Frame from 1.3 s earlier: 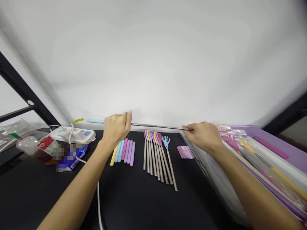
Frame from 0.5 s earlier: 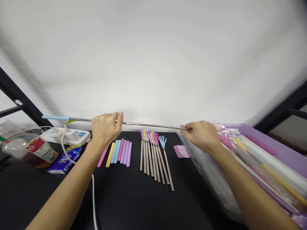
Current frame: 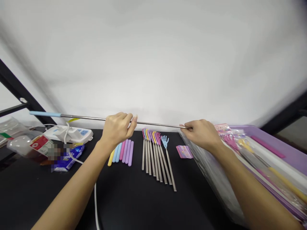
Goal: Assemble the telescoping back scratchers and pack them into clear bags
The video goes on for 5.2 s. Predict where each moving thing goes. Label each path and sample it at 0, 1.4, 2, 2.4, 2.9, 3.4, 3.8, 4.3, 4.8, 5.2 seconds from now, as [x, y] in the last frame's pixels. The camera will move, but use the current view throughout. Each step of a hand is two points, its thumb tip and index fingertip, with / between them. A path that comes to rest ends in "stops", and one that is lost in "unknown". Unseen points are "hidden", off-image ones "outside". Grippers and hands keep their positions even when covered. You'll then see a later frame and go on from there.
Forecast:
blue telescoping back scratcher: [118, 120] [155, 131] [151, 124] [134, 121] [122, 118] [147, 126] [152, 129] [154, 130] [167, 136] [168, 141]
left hand: [135, 118]/[128, 127] [144, 122]/[137, 134] [126, 115]/[123, 122] [132, 115]/[127, 123] [133, 114]/[129, 124] [132, 117]/[131, 122] [136, 118]/[132, 129] [143, 120]/[135, 131] [167, 139]/[167, 137] [168, 144]/[167, 142]
right hand: [181, 126]/[189, 135] [171, 133]/[175, 136] [177, 130]/[184, 138] [180, 128]/[186, 136] [181, 124]/[187, 133] [180, 128]/[185, 136] [173, 129]/[177, 135] [168, 136]/[168, 137] [198, 141]/[195, 133] [207, 153]/[202, 148]

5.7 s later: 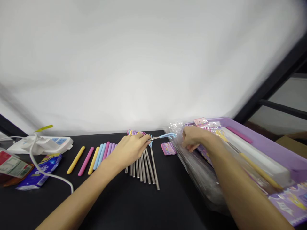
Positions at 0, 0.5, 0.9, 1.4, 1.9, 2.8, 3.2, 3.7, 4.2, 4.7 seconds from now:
blue telescoping back scratcher: [150, 139] [150, 140] [149, 138] [155, 138] [142, 127] [170, 128] [171, 124] [141, 128] [127, 123] [125, 123]
clear plastic bag: hidden hidden [195, 163] [193, 159] [144, 133] [131, 128] [135, 127] [132, 127] [127, 123] [127, 125]
left hand: [149, 141]/[149, 141] [149, 142]/[148, 142] [148, 140]/[147, 141] [157, 140]/[159, 148] [147, 128]/[150, 129] [135, 127]/[120, 112] [138, 128]/[128, 113] [141, 123]/[139, 119] [142, 125]/[142, 119] [138, 127]/[135, 124]
right hand: [187, 148]/[185, 145] [185, 149]/[186, 147] [185, 148]/[186, 147] [171, 135]/[175, 139] [151, 136]/[152, 137] [177, 128]/[176, 130] [178, 124]/[175, 125] [152, 135]/[157, 132] [149, 140]/[159, 133] [157, 150]/[151, 138]

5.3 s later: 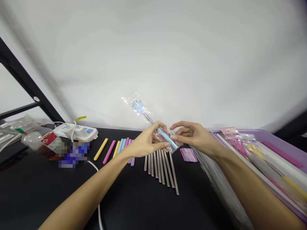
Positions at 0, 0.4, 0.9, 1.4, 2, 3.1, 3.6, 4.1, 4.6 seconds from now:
blue telescoping back scratcher: [156, 127] [159, 141] [167, 176] [167, 196] stops
clear plastic bag: [153, 125] [159, 141] [171, 180] [169, 188] stops
pink label card: hidden hidden hidden [188, 154] [188, 152] [184, 137] [176, 136] [171, 135] [173, 138]
left hand: [172, 144]/[168, 132] [145, 113]/[144, 111] [160, 135]/[157, 115] [172, 156]/[174, 131] [173, 158]/[176, 133] [174, 160]/[178, 133] [175, 161]/[174, 129] [175, 161]/[168, 122] [176, 162]/[167, 122]
right hand: [172, 137]/[171, 133] [176, 157]/[180, 155] [183, 158]/[180, 151] [194, 163]/[187, 150] [193, 160]/[189, 148] [186, 135]/[187, 134] [177, 132]/[175, 129] [176, 134]/[166, 126] [174, 135]/[168, 127]

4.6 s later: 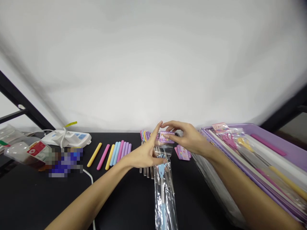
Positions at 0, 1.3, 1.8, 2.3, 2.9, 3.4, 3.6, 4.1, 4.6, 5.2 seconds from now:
blue telescoping back scratcher: [163, 199] [157, 193] [156, 195] [156, 194] [157, 193] [157, 192] [158, 193] [158, 192] [158, 192] [163, 185]
clear plastic bag: [165, 190] [159, 186] [158, 186] [158, 186] [158, 186] [159, 185] [160, 186] [160, 185] [159, 186] [164, 183]
pink label card: [166, 137] [167, 134] [168, 134] [167, 131] [166, 130] [167, 130] [167, 132] [166, 135] [165, 139] [158, 132]
left hand: [169, 162]/[159, 122] [169, 155]/[171, 151] [169, 157]/[173, 152] [170, 155]/[172, 151] [170, 154]/[172, 150] [169, 152]/[172, 144] [169, 152]/[170, 138] [169, 152]/[170, 139] [169, 151]/[170, 149] [165, 142]/[166, 140]
right hand: [167, 135]/[160, 128] [164, 133]/[169, 129] [166, 131]/[171, 132] [166, 128]/[173, 127] [163, 129]/[170, 127] [165, 129]/[170, 128] [165, 129]/[170, 127] [168, 132]/[169, 125] [167, 133]/[166, 131] [167, 132]/[170, 138]

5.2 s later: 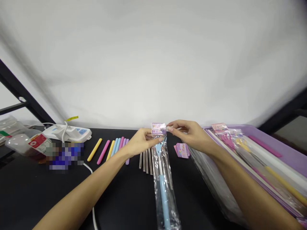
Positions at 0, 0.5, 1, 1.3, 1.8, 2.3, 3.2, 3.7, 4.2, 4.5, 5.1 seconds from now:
blue telescoping back scratcher: [162, 180] [215, 148] outside [233, 152] stops
clear plastic bag: [163, 178] [213, 146] outside [234, 152] stops
pink label card: [158, 129] [163, 114] [219, 128] stops
metal rod with blue claw: [168, 166] [168, 166] [168, 166] [168, 166] [168, 166] [168, 166] [168, 162] [168, 157] [165, 156] stops
yellow handle grip: [94, 149] [94, 149] [94, 149] [94, 149] [94, 149] [94, 149] hidden hidden [102, 153] stops
left hand: [165, 139]/[166, 137] [176, 121]/[170, 119] [236, 156]/[238, 158] [224, 149]/[225, 151] [188, 160]/[189, 142] [187, 149]/[186, 140] [131, 135]/[131, 139] [109, 144]/[117, 138] [105, 145]/[113, 139] [110, 146]/[113, 144] [119, 145]/[114, 144]
right hand: [168, 129]/[170, 135] [201, 146]/[201, 140] [261, 161]/[258, 156] [259, 160]/[253, 154] [218, 141]/[213, 140] [196, 135]/[193, 134] [167, 153]/[165, 148] [166, 147]/[164, 144] [162, 144]/[159, 141] stops

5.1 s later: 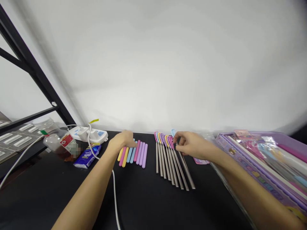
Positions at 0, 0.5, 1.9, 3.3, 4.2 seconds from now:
metal rod with blue claw: [183, 160] [177, 144] [200, 119] [193, 134] [194, 139]
light blue handle grip: [130, 153] [135, 143] [157, 137] [157, 134] [168, 143]
left hand: [134, 147]/[130, 146] [138, 138]/[134, 140] [166, 140]/[168, 141] [168, 137]/[163, 135] [188, 142]/[182, 152]
right hand: [178, 148]/[174, 144] [176, 136]/[180, 128] [197, 113]/[193, 116] [195, 119]/[199, 134] [192, 125]/[206, 140]

